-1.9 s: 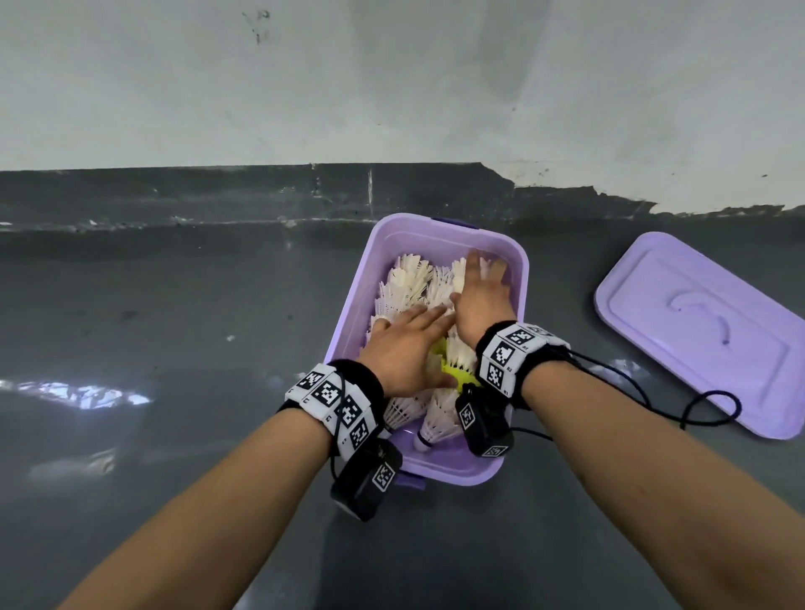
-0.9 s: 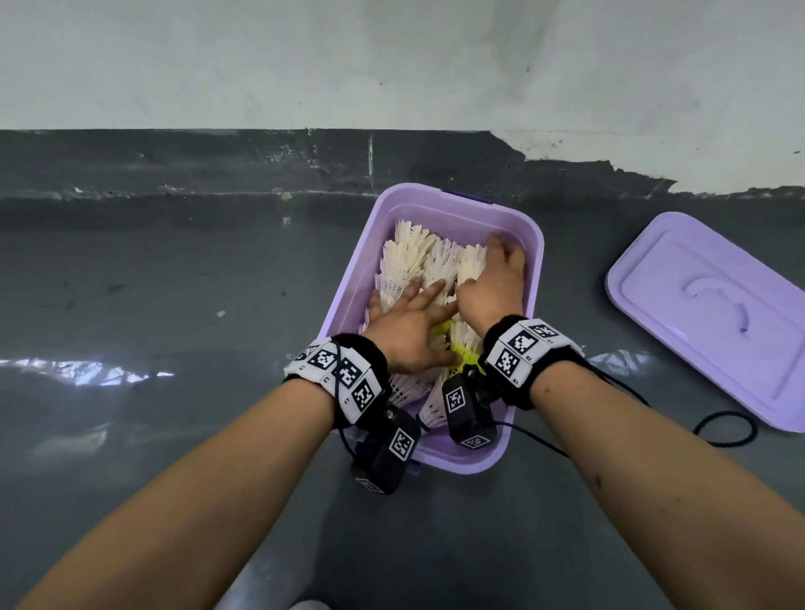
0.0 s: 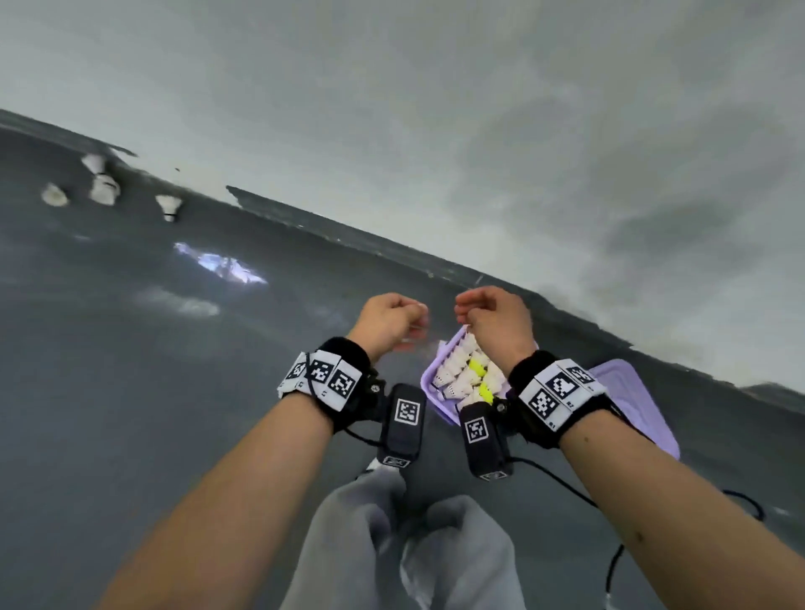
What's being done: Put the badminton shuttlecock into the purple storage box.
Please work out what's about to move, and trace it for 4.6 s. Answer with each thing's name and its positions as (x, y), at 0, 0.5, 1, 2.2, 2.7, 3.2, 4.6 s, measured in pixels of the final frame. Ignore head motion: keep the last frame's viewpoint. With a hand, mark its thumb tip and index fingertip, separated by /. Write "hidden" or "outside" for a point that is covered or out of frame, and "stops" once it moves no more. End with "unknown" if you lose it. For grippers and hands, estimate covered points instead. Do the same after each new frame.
left hand: (427, 308)/(429, 307) outside unknown
right hand: (477, 318)/(456, 304) outside unknown

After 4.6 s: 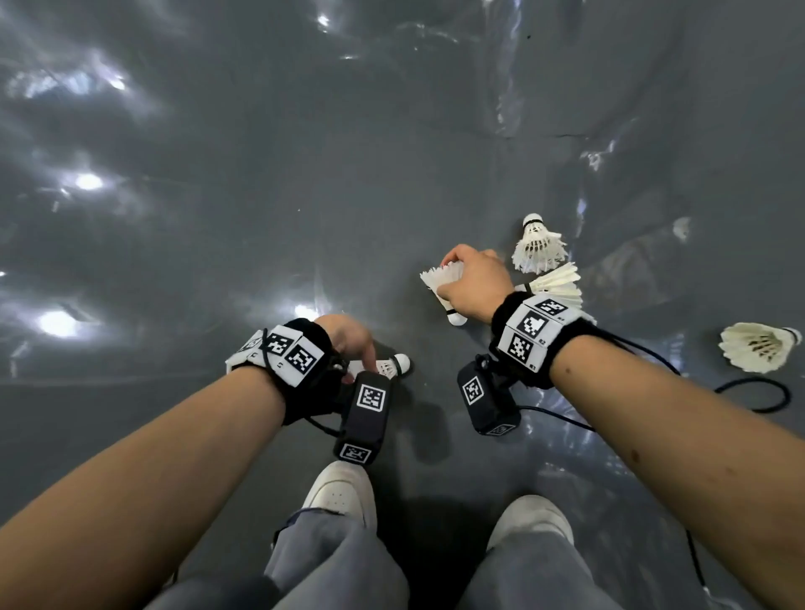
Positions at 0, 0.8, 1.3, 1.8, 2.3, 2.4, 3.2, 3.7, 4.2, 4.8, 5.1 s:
long stack of white shuttlecocks: hidden (457, 292) (461, 279) (442, 270) (477, 273) (484, 272) (548, 280) (643, 261) (797, 312) outside outside
white shuttlecock: (445, 289) (448, 313) hidden hidden hidden hidden hidden hidden hidden hidden hidden
white shuttlecock: (538, 245) (538, 245) (538, 245) (507, 236) (486, 253) hidden hidden hidden hidden hidden hidden
white shuttlecock: (555, 285) (555, 285) (555, 285) (555, 285) (555, 285) (563, 265) (560, 261) hidden hidden hidden hidden
white shuttlecock: (757, 346) (757, 346) (757, 346) (757, 346) (757, 346) (757, 346) (757, 346) (740, 336) outside outside hidden
left hand: (370, 369)/(373, 368) (459, 261)/(480, 244) (506, 277)/(493, 239) (484, 270)/(459, 227) (520, 274)/(500, 249) (522, 268)/(504, 245) (585, 302)/(579, 250) (662, 282)/(671, 239) outside outside outside
right hand: (447, 287)/(441, 269) (432, 305)/(461, 222) (515, 220)/(474, 239) (525, 222)/(518, 213) (509, 249)/(503, 242) (562, 242)/(570, 227) (578, 271)/(573, 264) (743, 358)/(744, 319) outside outside outside

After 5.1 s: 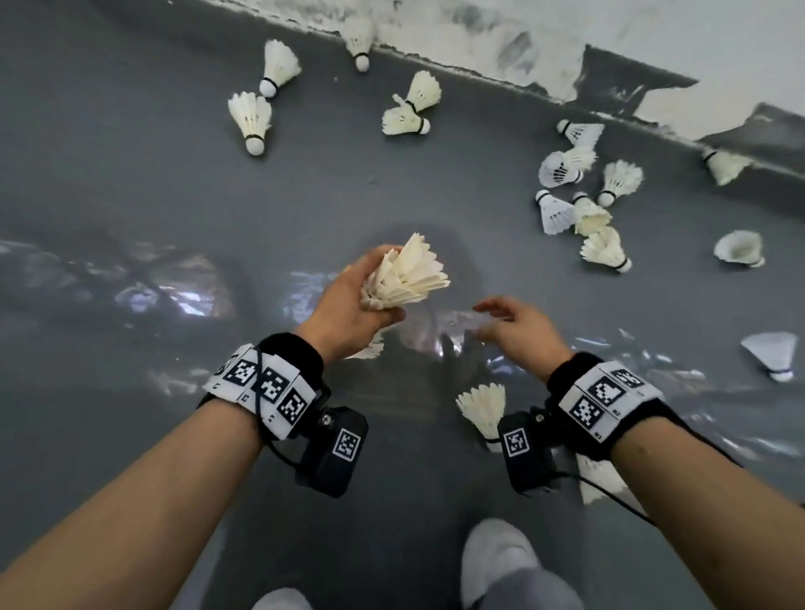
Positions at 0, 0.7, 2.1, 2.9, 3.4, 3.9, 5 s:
long stack of white shuttlecocks: (392, 289) (410, 328) (487, 348) (479, 333) (498, 240) (502, 235) (506, 181)
white shuttlecock: (484, 413) (499, 280) (524, 326) hidden hidden hidden hidden
white shuttlecock: (600, 478) (600, 478) (591, 453) (540, 295) hidden hidden hidden
white shuttlecock: (605, 249) (605, 249) (605, 249) (605, 249) (605, 249) (613, 237) (579, 115)
left hand: (403, 316)/(405, 257) (422, 356)/(431, 301) (489, 385)/(490, 325) (486, 375)/(474, 318) (512, 277)/(494, 233) (516, 264)/(497, 224) (515, 234)/(488, 183)
right hand: (472, 335)/(469, 313) (508, 284)/(500, 284) (570, 440)/(596, 455) (538, 311)/(527, 271) (603, 266)/(602, 232) (604, 281)/(597, 235) (548, 122)/(568, 123)

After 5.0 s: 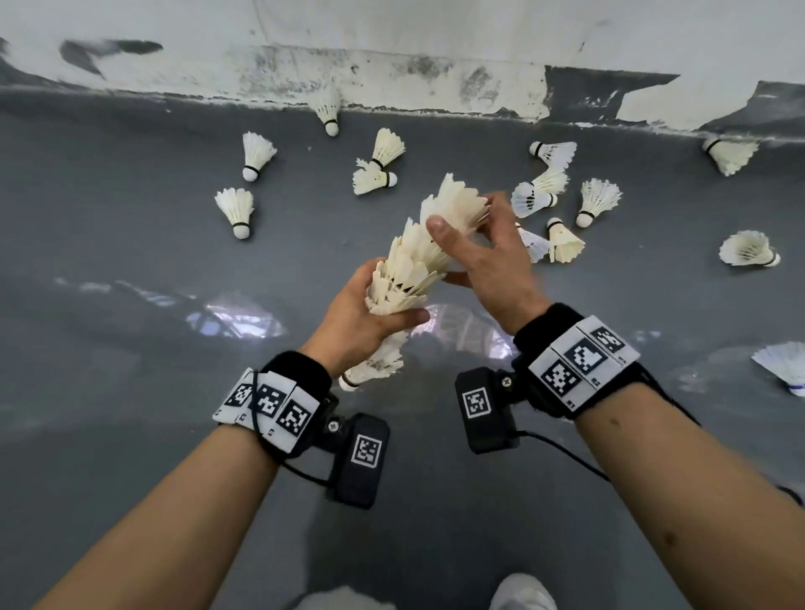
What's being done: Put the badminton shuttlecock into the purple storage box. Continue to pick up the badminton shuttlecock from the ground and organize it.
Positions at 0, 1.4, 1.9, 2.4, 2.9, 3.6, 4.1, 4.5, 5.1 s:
long stack of white shuttlecocks: (409, 270) hidden hidden hidden hidden hidden hidden outside outside

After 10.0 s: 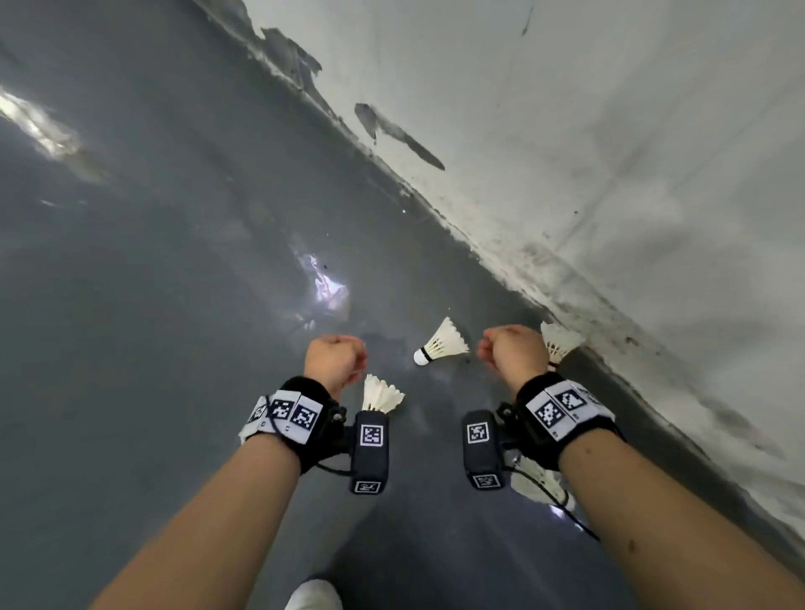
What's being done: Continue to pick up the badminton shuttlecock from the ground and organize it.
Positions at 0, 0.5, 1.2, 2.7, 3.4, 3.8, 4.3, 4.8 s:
white shuttlecock: (441, 342) (440, 347) (484, 398) hidden hidden hidden hidden hidden
white shuttlecock: (560, 342) (560, 342) (560, 342) (486, 375) hidden hidden hidden hidden
white shuttlecock: (585, 454) (585, 454) (585, 454) (585, 454) (586, 419) (515, 427) hidden hidden
white shuttlecock: (541, 483) (541, 483) (541, 483) (541, 483) (541, 483) (541, 483) (549, 472) (587, 474)
short stack of white shuttlecocks: hidden hidden (482, 405) (488, 401) (491, 438) (500, 438) (500, 433) (560, 483)
left hand: (361, 355)/(365, 350) (401, 413)/(363, 371) (502, 432)/(499, 383) (503, 426)/(503, 373) (506, 465)/(506, 405) (511, 457)/(524, 405) (509, 458)/(517, 409) (586, 529)/(578, 468)
right hand: (483, 334)/(476, 342) (441, 356)/(445, 356) (482, 397)/(475, 404) (535, 399)/(523, 387) (586, 422)/(598, 408) (543, 436)/(528, 419) (545, 493)/(555, 471) (602, 490)/(589, 494)

